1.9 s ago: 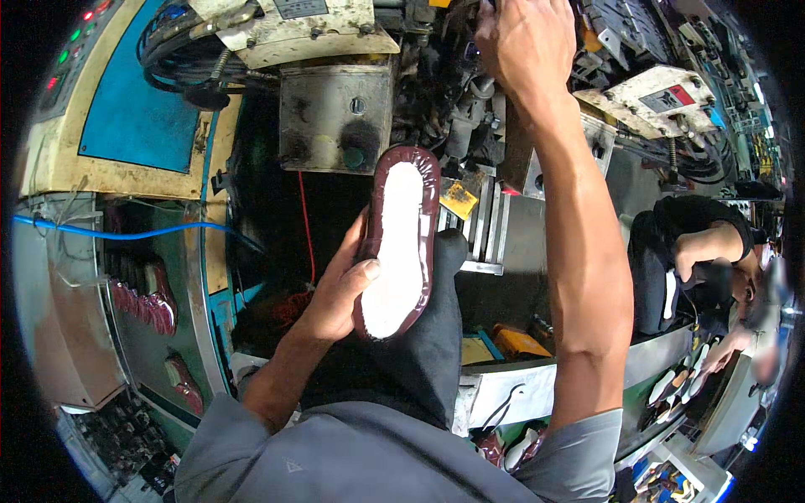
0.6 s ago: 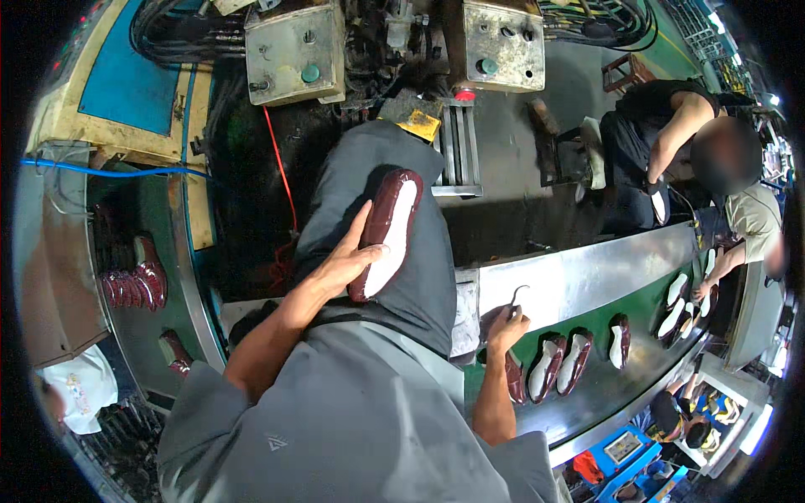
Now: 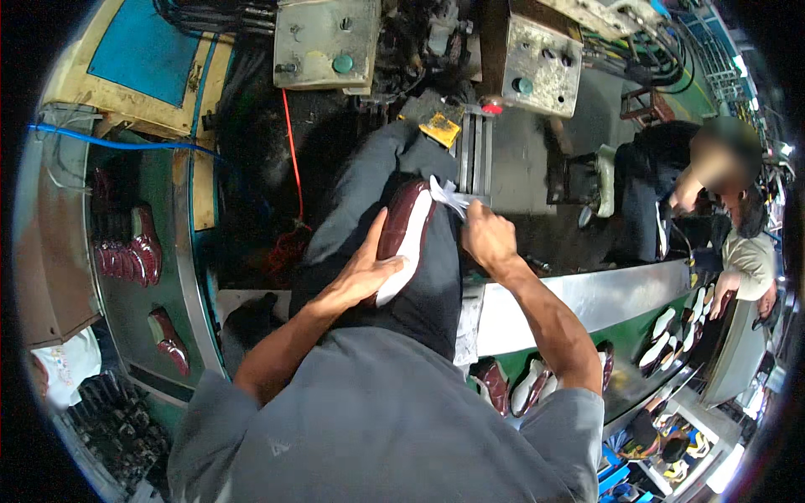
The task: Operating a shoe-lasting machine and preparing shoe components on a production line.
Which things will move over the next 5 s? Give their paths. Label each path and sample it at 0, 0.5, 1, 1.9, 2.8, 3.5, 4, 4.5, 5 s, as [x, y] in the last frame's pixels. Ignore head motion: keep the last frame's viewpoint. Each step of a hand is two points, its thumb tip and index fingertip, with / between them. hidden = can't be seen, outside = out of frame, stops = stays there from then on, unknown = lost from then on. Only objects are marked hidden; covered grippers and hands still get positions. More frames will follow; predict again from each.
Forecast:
burgundy shoe with white insole: [402, 241] [398, 244] [397, 243] [238, 248] [161, 339] stops
burgundy shoe with white insole: hidden hidden hidden [249, 429] [249, 429] [265, 428] [189, 441] [248, 312] [284, 264]
metal lasting pliers: [449, 199] [446, 167] [435, 194] hidden hidden hidden hidden hidden hidden
left hand: [403, 263]/[385, 211] [399, 264]/[385, 217] [400, 255]/[388, 216] [268, 270]/[228, 232] [202, 392]/[199, 388] [292, 412]/[282, 427] [245, 416]/[205, 400] [242, 264]/[230, 236] [277, 208]/[280, 203]
right hand: [467, 217]/[475, 209] [458, 197]/[469, 188] [466, 214]/[469, 202] [514, 301]/[526, 302] [457, 142]/[453, 142] [422, 155]/[417, 151] [291, 246]/[269, 226] [311, 299]/[313, 266] [366, 300]/[322, 284]

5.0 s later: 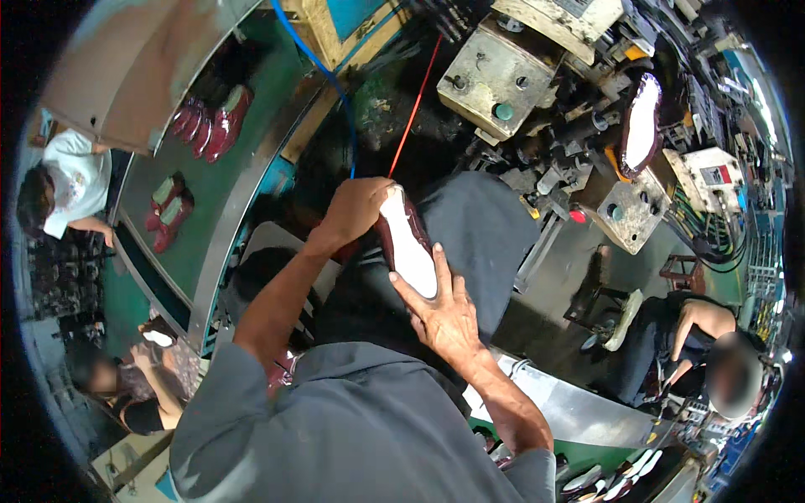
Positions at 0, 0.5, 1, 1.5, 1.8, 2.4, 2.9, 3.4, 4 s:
burgundy shoe with white insole: [640, 123] [640, 123] [640, 123] [518, 110] [473, 140] [540, 148] [556, 161] [520, 252] [472, 291]
burgundy shoe with white insole: [407, 243] [447, 250] [614, 263] [654, 106] [641, 103] [648, 67] [663, 64] hidden hidden
left hand: [389, 190]/[389, 188] [417, 196]/[411, 198] [608, 99]/[593, 91] [509, 123]/[505, 111] [434, 120]/[469, 147] [527, 130]/[522, 154] [536, 129]/[545, 180] [520, 240]/[521, 227] [466, 295]/[467, 258]
right hand: [415, 313]/[393, 278] [422, 314]/[407, 289] [545, 316]/[567, 289] [606, 149]/[626, 115] [598, 142]/[619, 111] [629, 80]/[642, 59] [630, 88]/[645, 70] [563, 226]/[565, 205] [486, 386]/[500, 393]

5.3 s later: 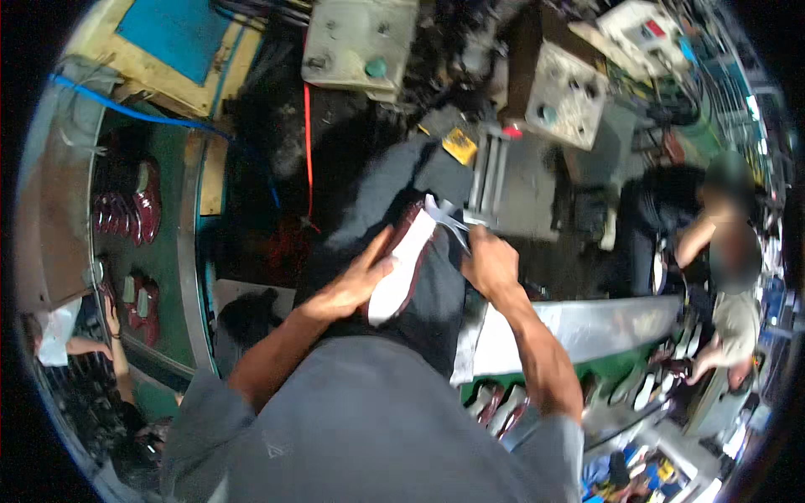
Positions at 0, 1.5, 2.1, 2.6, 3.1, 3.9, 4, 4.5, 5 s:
burgundy shoe with white insole: [402, 260] [152, 306] stops
burgundy shoe with white insole: hidden [311, 377] [308, 378] [368, 416] [228, 414] [358, 219] [363, 227] [374, 222] [584, 123]
metal lasting pliers: [447, 220] [508, 353] stops
left hand: [400, 263]/[393, 231] [171, 324]/[162, 297] [318, 404]/[302, 386] [385, 415]/[382, 411] [243, 411]/[230, 414] [313, 158]/[311, 156] [319, 169]/[321, 165] [345, 169]/[345, 166] outside/[514, 0]
right hand: [471, 255]/[478, 237] [534, 284]/[553, 280] [453, 165]/[446, 156] [393, 159]/[383, 158] [300, 271]/[271, 269] [370, 280]/[396, 210] [374, 303]/[364, 240] [388, 290]/[367, 257] [543, 197]/[570, 145]

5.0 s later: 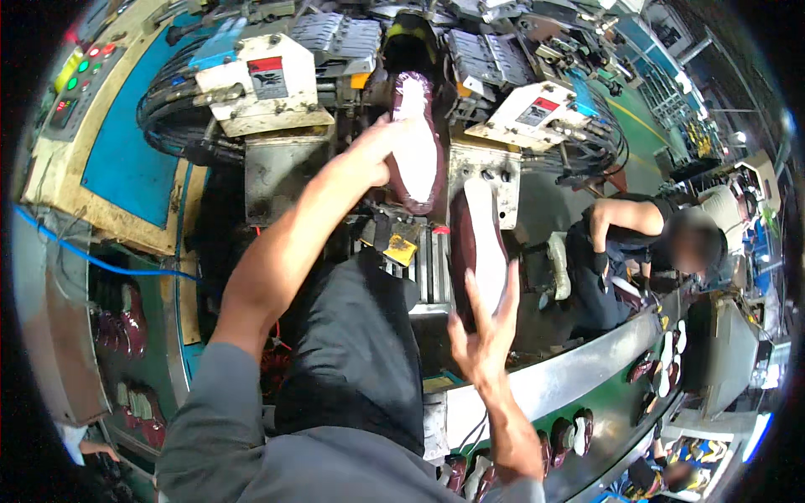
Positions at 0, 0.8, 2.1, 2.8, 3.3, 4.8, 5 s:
burgundy shoe with white insole: [413, 142] [278, 297] [303, 281] [306, 394] [346, 379] [456, 420] [452, 420]
burgundy shoe with white insole: [481, 251] [409, 129] [406, 58] [406, 58] hidden hidden hidden
metal lasting pliers: [475, 434] [475, 434] [475, 434] [475, 434] [475, 434] [527, 415] [492, 402]
left hand: [407, 126]/[418, 126] [258, 278]/[305, 280] [295, 271]/[325, 262] [314, 375]/[302, 340] [345, 360]/[341, 338] [464, 419]/[461, 404] [464, 414]/[463, 399]
right hand: [459, 316]/[471, 274] [389, 187]/[398, 142] [363, 154]/[383, 104] [306, 327]/[297, 306] [486, 394]/[506, 390] [521, 420]/[497, 424] [496, 412]/[485, 417]

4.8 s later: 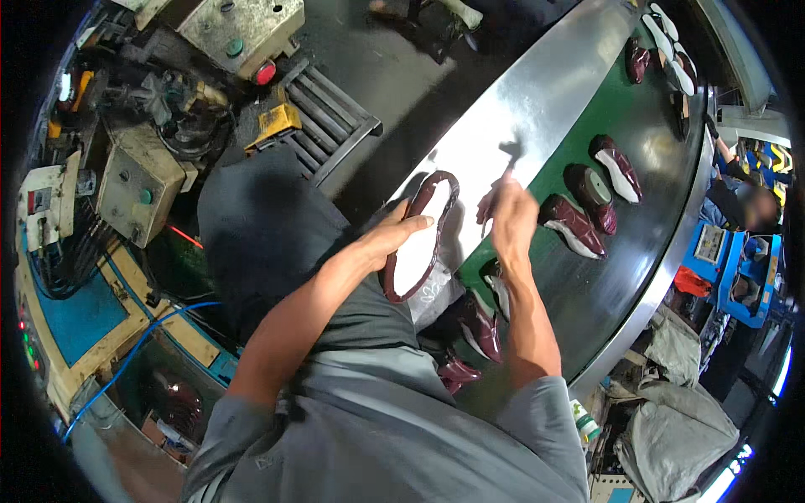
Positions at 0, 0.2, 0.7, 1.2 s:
burgundy shoe with white insole: [420, 235] [413, 239] [416, 238] [302, 234]
metal lasting pliers: [508, 166] [452, 181] [450, 189] hidden
left hand: [431, 226]/[426, 209] [424, 220]/[420, 202] [429, 223]/[414, 201] [290, 241]/[273, 191]
right hand: [506, 178]/[486, 203] [466, 189]/[466, 203] [452, 203]/[461, 214] [332, 141]/[329, 127]

